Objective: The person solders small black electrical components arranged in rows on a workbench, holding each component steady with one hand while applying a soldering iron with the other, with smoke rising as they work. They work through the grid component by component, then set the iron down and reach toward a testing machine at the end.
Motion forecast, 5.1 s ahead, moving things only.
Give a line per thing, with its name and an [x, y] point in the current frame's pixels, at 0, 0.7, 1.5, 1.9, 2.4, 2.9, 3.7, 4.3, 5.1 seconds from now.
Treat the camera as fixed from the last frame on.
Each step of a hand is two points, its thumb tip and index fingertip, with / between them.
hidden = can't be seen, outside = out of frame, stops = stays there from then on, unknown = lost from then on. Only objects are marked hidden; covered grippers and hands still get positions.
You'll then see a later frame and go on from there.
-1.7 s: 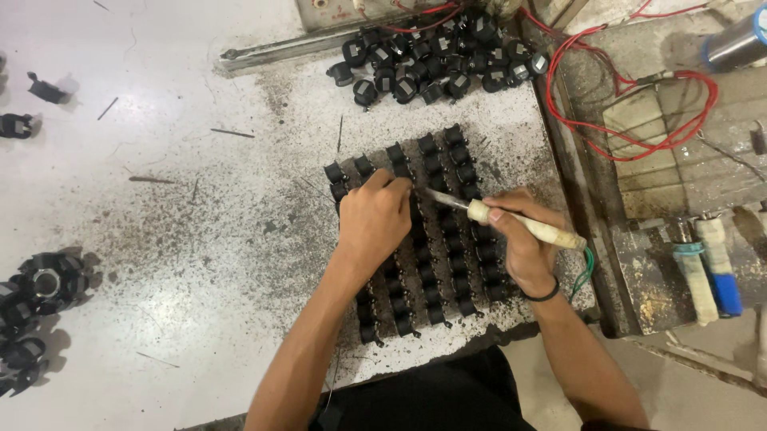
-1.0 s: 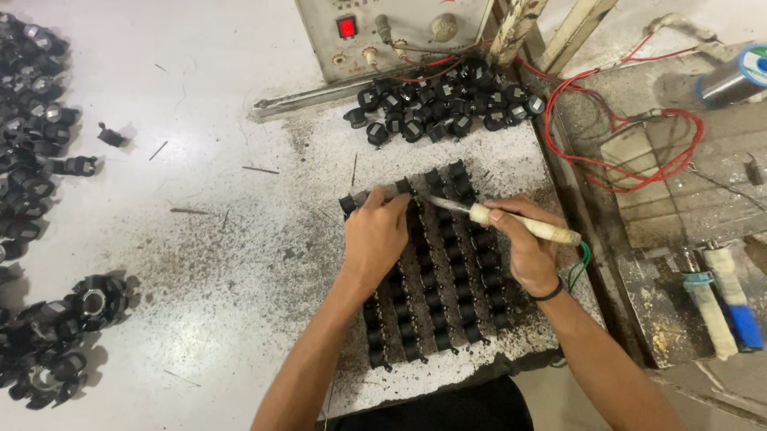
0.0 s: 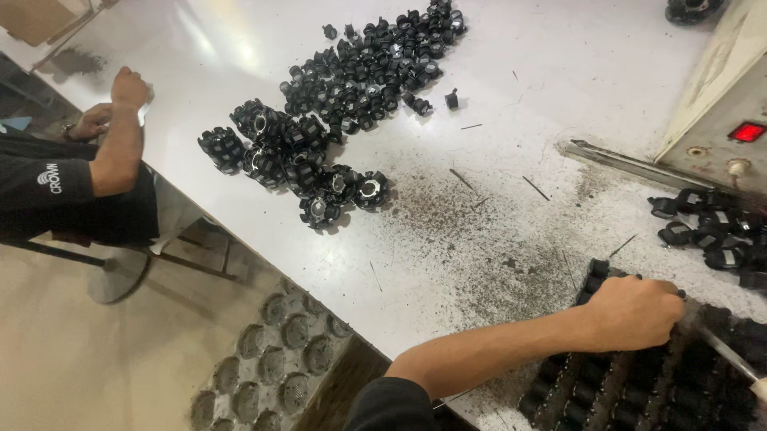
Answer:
cream-handled soldering iron with green cord: [745, 371] outside outside outside outside outside outside stops
thin silver solder wire: hidden [469, 391] [477, 385] [478, 383] [480, 382] [483, 382] [541, 361] [532, 366] [534, 364]
left hand: [677, 322]/[673, 316] [665, 320]/[662, 318] [660, 303]/[668, 304] [670, 301]/[680, 302] [670, 303]/[665, 307] [675, 299]/[677, 299] [693, 318]/[709, 319] [704, 318]/[701, 322] [714, 318]/[710, 318]
right hand: [743, 357]/[735, 352] [764, 415]/[764, 401] outside outside outside outside outside outside outside

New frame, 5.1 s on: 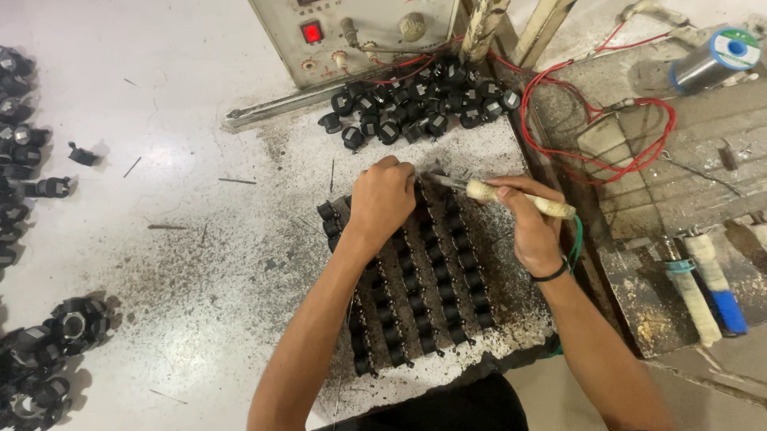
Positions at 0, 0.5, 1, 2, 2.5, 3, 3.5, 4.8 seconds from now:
cream-handled soldering iron with green cord: [500, 195] [506, 220] [506, 215] [534, 227] [515, 234] [522, 234] [516, 236] [532, 262]
thin silver solder wire: [349, 314] [353, 322] [348, 342] [337, 386] [338, 394] [340, 395] hidden hidden
left hand: [411, 175]/[410, 176] [411, 204]/[417, 195] [414, 201]/[416, 203] [409, 204]/[408, 199] [420, 218]/[423, 213] [421, 223]/[425, 216] [423, 212]/[423, 210] [425, 241]/[431, 238]
right hand: [504, 190]/[494, 183] [512, 219]/[502, 208] [516, 211]/[503, 204] [542, 224]/[530, 211] [523, 234]/[510, 222] [531, 233]/[515, 224] [526, 235]/[513, 223] [540, 266]/[526, 248]

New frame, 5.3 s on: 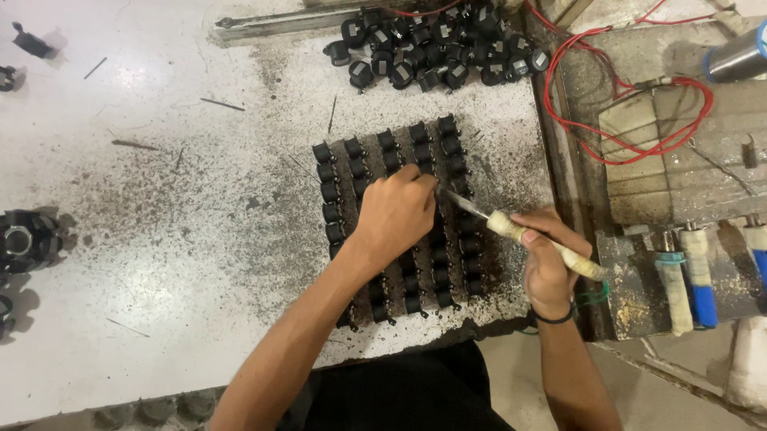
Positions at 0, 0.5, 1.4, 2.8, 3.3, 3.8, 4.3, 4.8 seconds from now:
cream-handled soldering iron with green cord: [521, 233] [518, 243] [527, 248] [530, 285] [524, 288] [530, 288] [548, 301] [528, 310]
thin silver solder wire: hidden [433, 208] hidden hidden hidden hidden [434, 240] hidden
left hand: [425, 193]/[427, 189] [426, 218]/[429, 211] [426, 223]/[433, 211] [427, 246]/[437, 232] [426, 245]/[435, 238] [430, 241]/[439, 234] [428, 250]/[430, 240] [429, 268]/[440, 256]
right hand: [533, 235]/[523, 218] [527, 249]/[521, 231] [542, 250]/[528, 235] [540, 293]/[532, 271] [538, 294]/[529, 274] [540, 298]/[533, 274] [565, 305]/[557, 284] [542, 320]/[531, 295]

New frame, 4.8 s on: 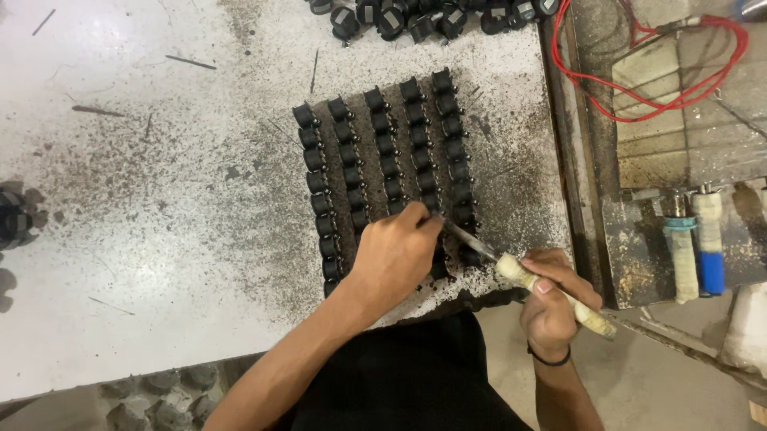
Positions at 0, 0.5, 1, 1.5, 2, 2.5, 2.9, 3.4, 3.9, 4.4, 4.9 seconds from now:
cream-handled soldering iron with green cord: [527, 279] [532, 289] [508, 302] [530, 310] [524, 313] [531, 315] [556, 312] [532, 337] [525, 339] [532, 341] [509, 359]
left hand: [424, 237]/[435, 225] [424, 237]/[433, 225] [428, 233]/[431, 228] [422, 267]/[436, 245] [425, 264]/[438, 245] [425, 262]/[435, 250] [431, 266]/[437, 253] [425, 289]/[438, 268] [431, 290]/[440, 272] [429, 286]/[438, 269] [425, 288]/[436, 271]
right hand: [542, 289]/[531, 264] [543, 296]/[537, 271] [513, 306]/[510, 285] [538, 323]/[535, 295] [540, 323]/[532, 296] [539, 327]/[536, 299] [552, 328]/[545, 307] [547, 351]/[536, 322] [542, 353]/[532, 324] [543, 358]/[537, 329] [517, 362]/[515, 343]

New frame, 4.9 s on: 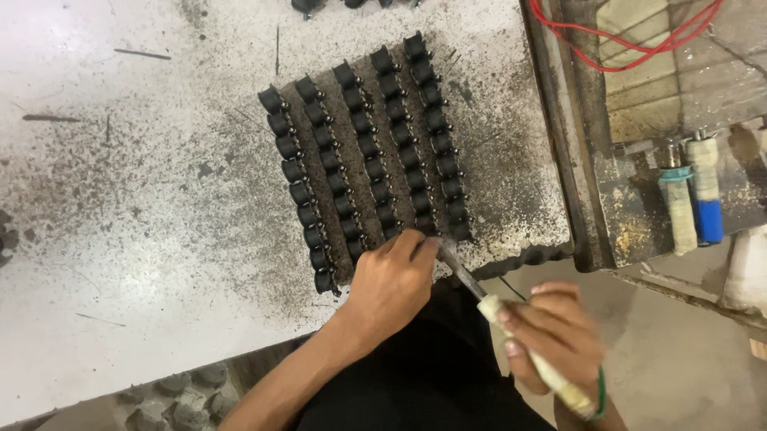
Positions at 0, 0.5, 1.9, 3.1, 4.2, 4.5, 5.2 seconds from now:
cream-handled soldering iron with green cord: [509, 328] [689, 267] [651, 202] stops
blue-handled soldering iron with yellow cord: outside outside [545, 258] [522, 106] [516, 101] stops
left hand: [419, 266]/[429, 247] [412, 288]/[416, 282] [473, 221]/[483, 218] [384, 61]/[392, 51] [394, 51]/[397, 45] stops
right hand: [518, 330]/[514, 311] [709, 276]/[674, 249] [539, 300]/[550, 231] [503, 95]/[502, 77] [501, 88]/[498, 72] [499, 89]/[496, 72] [501, 82]/[499, 65]

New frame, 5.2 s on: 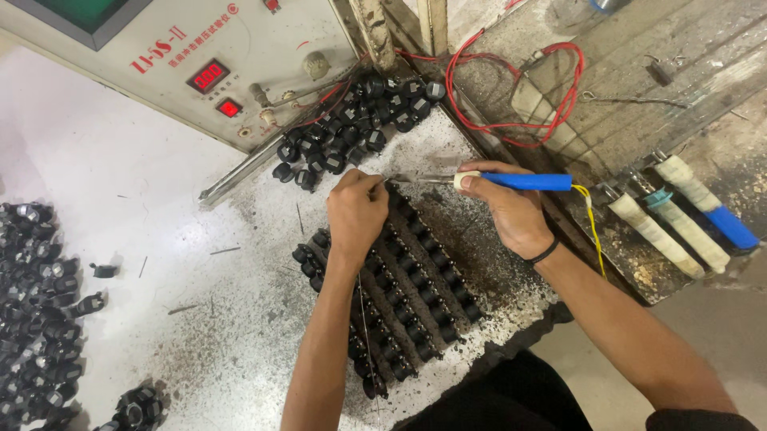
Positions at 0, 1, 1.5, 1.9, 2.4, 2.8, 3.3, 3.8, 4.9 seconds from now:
blue-handled soldering iron with yellow cord: [487, 181] [510, 183] [509, 188] [512, 183] [513, 179] [510, 181] [531, 198] stops
thin silver solder wire: [362, 299] [359, 309] [373, 318] [379, 312] [382, 311] [381, 314] [383, 336] stops
left hand: [379, 183]/[382, 177] [371, 185]/[372, 180] [394, 198]/[395, 193] [396, 197]/[400, 191] [398, 193]/[400, 189] [398, 187]/[396, 188] [404, 213]/[406, 205] [409, 211]/[411, 207] [409, 211]/[412, 206]
right hand: [466, 176]/[461, 164] [489, 177]/[485, 166] [487, 189]/[482, 178] [494, 180]/[488, 171] [496, 174]/[489, 164] [496, 178]/[490, 166] [510, 200]/[504, 186] stops

